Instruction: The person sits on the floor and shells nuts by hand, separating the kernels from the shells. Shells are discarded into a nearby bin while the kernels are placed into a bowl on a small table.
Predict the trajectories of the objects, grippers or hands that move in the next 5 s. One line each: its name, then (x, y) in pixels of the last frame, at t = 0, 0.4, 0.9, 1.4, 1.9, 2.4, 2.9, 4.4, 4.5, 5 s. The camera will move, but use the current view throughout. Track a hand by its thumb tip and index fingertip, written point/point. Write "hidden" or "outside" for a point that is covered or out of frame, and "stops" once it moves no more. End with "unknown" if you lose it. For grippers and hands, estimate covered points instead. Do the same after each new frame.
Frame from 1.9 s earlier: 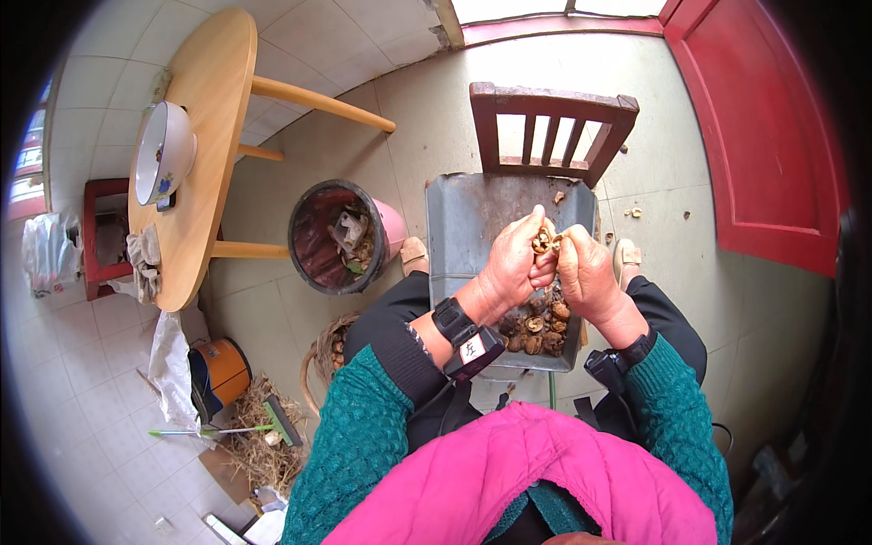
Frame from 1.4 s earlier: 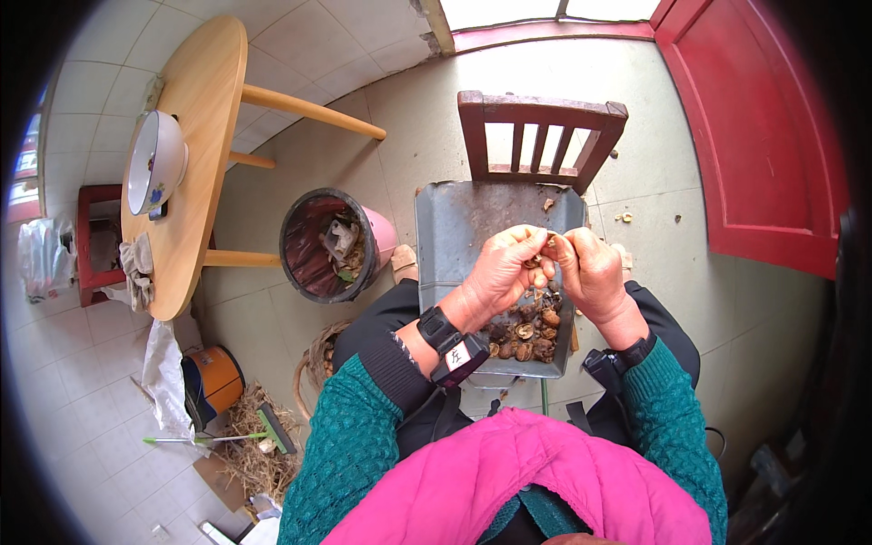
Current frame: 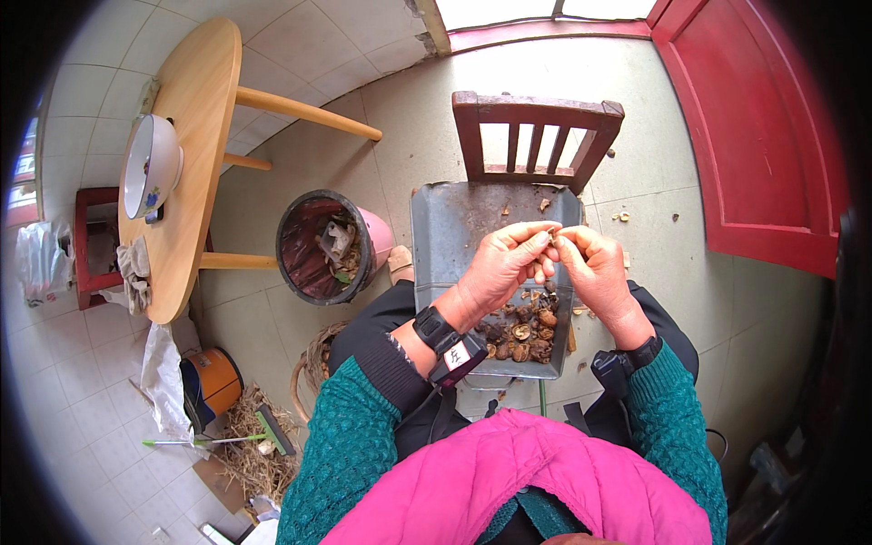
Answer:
cracked walnut half: (552, 238) (550, 239) (549, 240) (545, 239) (552, 248) (549, 250) (547, 253) (517, 254) (517, 247) (528, 253)
left hand: (542, 235)/(558, 228) (543, 236)/(551, 232) (539, 233)/(555, 230) (533, 228)/(552, 234) (541, 239)/(555, 243) (540, 243)/(552, 250) (539, 236)/(555, 254) (517, 218)/(541, 234) (508, 210)/(540, 228) (526, 229)/(548, 221)
right hand: (559, 240)/(555, 235) (556, 249)/(558, 237) (561, 248)/(558, 244) (568, 245)/(566, 232) (557, 256)/(555, 237) (556, 259)/(554, 248) (559, 262)/(557, 255) (595, 211)/(564, 212) (589, 211)/(566, 218) (550, 251)/(547, 224)

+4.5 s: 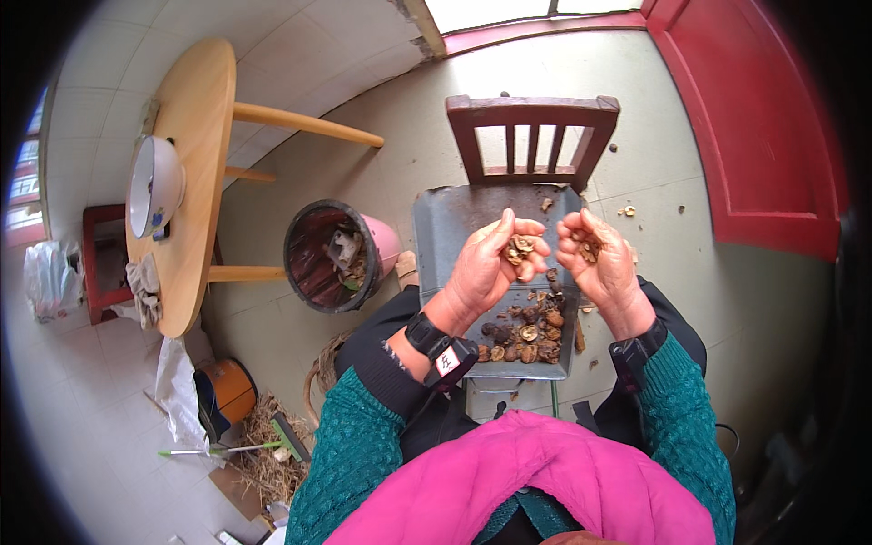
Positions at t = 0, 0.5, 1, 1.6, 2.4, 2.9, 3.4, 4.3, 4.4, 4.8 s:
cracked walnut half: (518, 249) (530, 254) (533, 260) (520, 269) (532, 258) (532, 250) (531, 238) (545, 239) (542, 235) (534, 229)
left hand: (507, 212)/(540, 229) (526, 231)/(548, 221) (527, 232)/(547, 224) (531, 255)/(553, 218) (540, 237)/(555, 216) (526, 216)/(558, 211) (522, 212)/(549, 196) (534, 220)/(556, 219) (529, 216)/(554, 216) (518, 211)/(546, 206)
right hand: (590, 209)/(567, 217) (551, 251)/(547, 225) (557, 247)/(554, 235) (569, 241)/(565, 226) (558, 245)/(549, 244) (615, 515)/(597, 519) (546, 256)/(545, 238) (555, 238)/(553, 224) (558, 235)/(557, 223) (565, 224)/(562, 210)

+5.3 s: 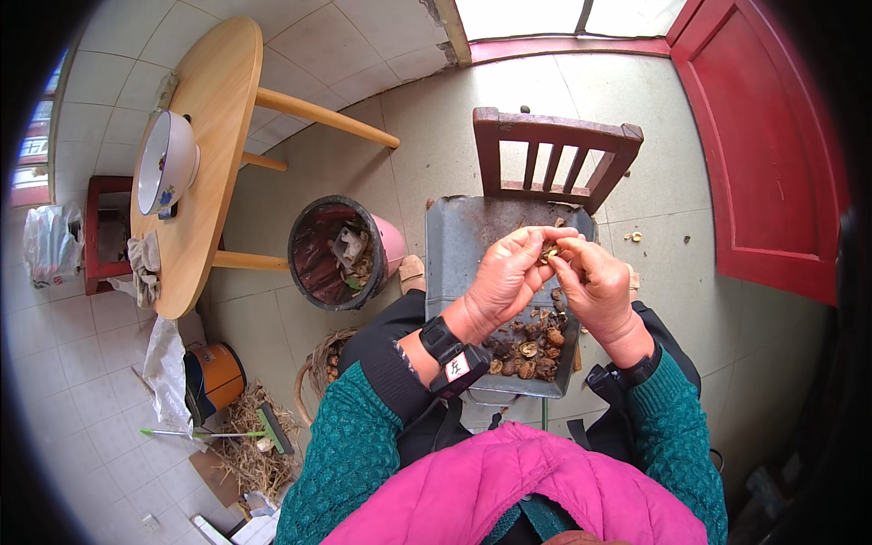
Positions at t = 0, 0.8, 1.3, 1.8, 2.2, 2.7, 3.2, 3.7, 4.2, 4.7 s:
cracked walnut half: hidden hidden (499, 292) (499, 292) (499, 292) (499, 292) (500, 288) (517, 317) (554, 360) (582, 346)
handful of walnut kernels: hidden (623, 263) (397, 131) (180, 74) hidden hidden hidden hidden hidden hidden
left hand: (538, 230)/(566, 230) (531, 228)/(561, 228) (418, 188)/(430, 185) (390, 196)/(401, 196) (389, 209)/(401, 211) (473, 253)/(482, 254) (471, 225)/(483, 227) (505, 275)/(512, 288) (539, 341)/(548, 329) (561, 320)/(567, 318)
right hand: (558, 261)/(563, 245) (629, 221)/(615, 246) (567, 160)/(561, 175) (142, 61)/(170, 61) (372, 217)/(394, 199) (550, 296)/(550, 283) (521, 292)/(516, 281) (532, 314)/(526, 298) (546, 357)/(544, 334) (571, 343)/(573, 337)

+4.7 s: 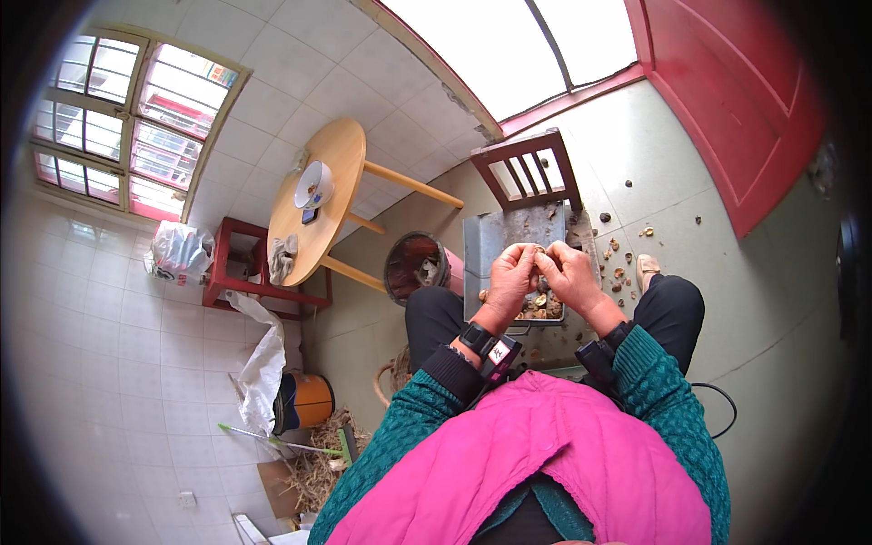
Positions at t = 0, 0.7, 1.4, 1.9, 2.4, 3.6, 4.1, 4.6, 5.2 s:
cracked walnut half: (541, 252) (525, 256) (532, 253) (526, 258) (527, 265) (521, 220) (528, 218) (528, 211) (515, 215)
left hand: (532, 248)/(540, 249) (520, 251)/(525, 259) (526, 247)/(537, 252) (522, 243)/(532, 249) (535, 250)/(542, 252) (533, 219)/(548, 217) (536, 220)/(553, 222) (533, 218)/(545, 216) (525, 215)/(537, 211)
right hand: (538, 256)/(548, 262) (521, 261)/(534, 264) (535, 250)/(540, 260) (533, 249)/(543, 257) (534, 259)/(533, 251) (539, 235)/(534, 216) (549, 233)/(541, 216) (549, 227)/(544, 209) (582, 209)/(571, 192)

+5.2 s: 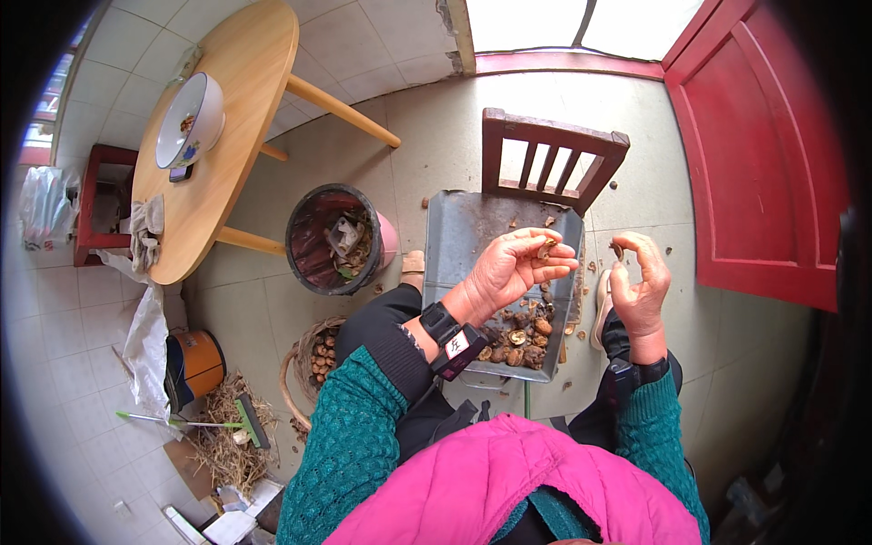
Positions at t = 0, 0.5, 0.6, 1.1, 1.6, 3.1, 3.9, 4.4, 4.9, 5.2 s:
cracked walnut half: (544, 249) (562, 261) (562, 261) (544, 258) (544, 260) hidden hidden hidden hidden hidden
left hand: (540, 236)/(558, 236) (552, 248)/(569, 247) (552, 248)/(569, 248) (533, 225)/(569, 240) (534, 227)/(571, 241) (478, 197)/(488, 186) (477, 200)/(478, 185) (508, 226)/(510, 219) (515, 228)/(522, 230) (507, 220)/(514, 223)
right hand: (621, 263)/(619, 238) (573, 265)/(574, 255) (574, 264)/(576, 257) (598, 259)/(601, 242) (570, 258)/(569, 252) (607, 210)/(601, 232) (312, 79)/(333, 86) (537, 318)/(535, 304) (525, 318)/(528, 308) (514, 321)/(514, 315)

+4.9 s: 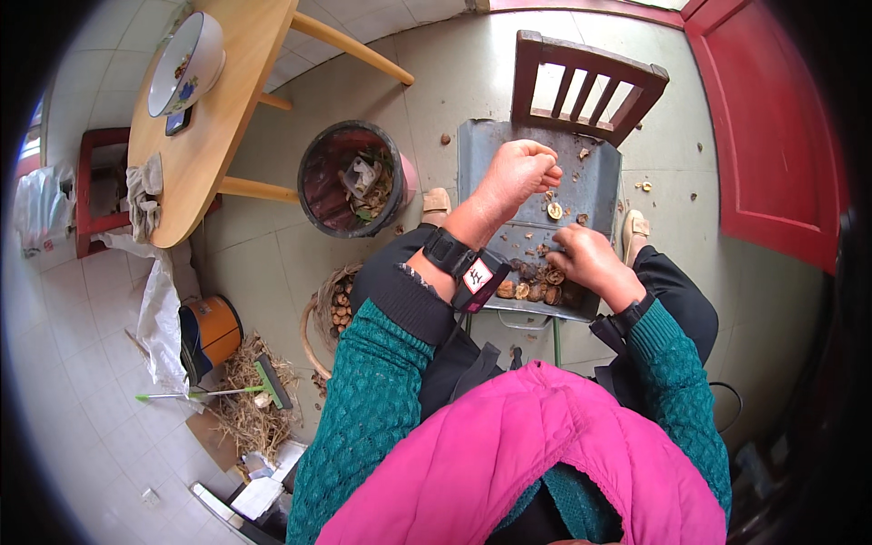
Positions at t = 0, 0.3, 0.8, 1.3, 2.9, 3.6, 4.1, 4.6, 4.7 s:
brown cracked walnut: hidden hidden hidden (539, 212) (591, 184) (572, 185) (561, 189) stops
left hand: (553, 156)/(559, 159) (545, 147)/(551, 152) (536, 135)/(543, 140) (541, 144)/(547, 152) (577, 171)/(594, 168) (544, 160)/(567, 169) (538, 165)/(558, 179) (542, 148)/(581, 157) (545, 148)/(585, 157)
right hand: (560, 254)/(563, 243) (549, 258)/(549, 250) (516, 277)/(512, 264) (543, 232)/(544, 202) (612, 176)/(599, 162) (607, 176)/(588, 165) (586, 179)/(577, 163) (571, 210)/(563, 178) (569, 212)/(562, 180)

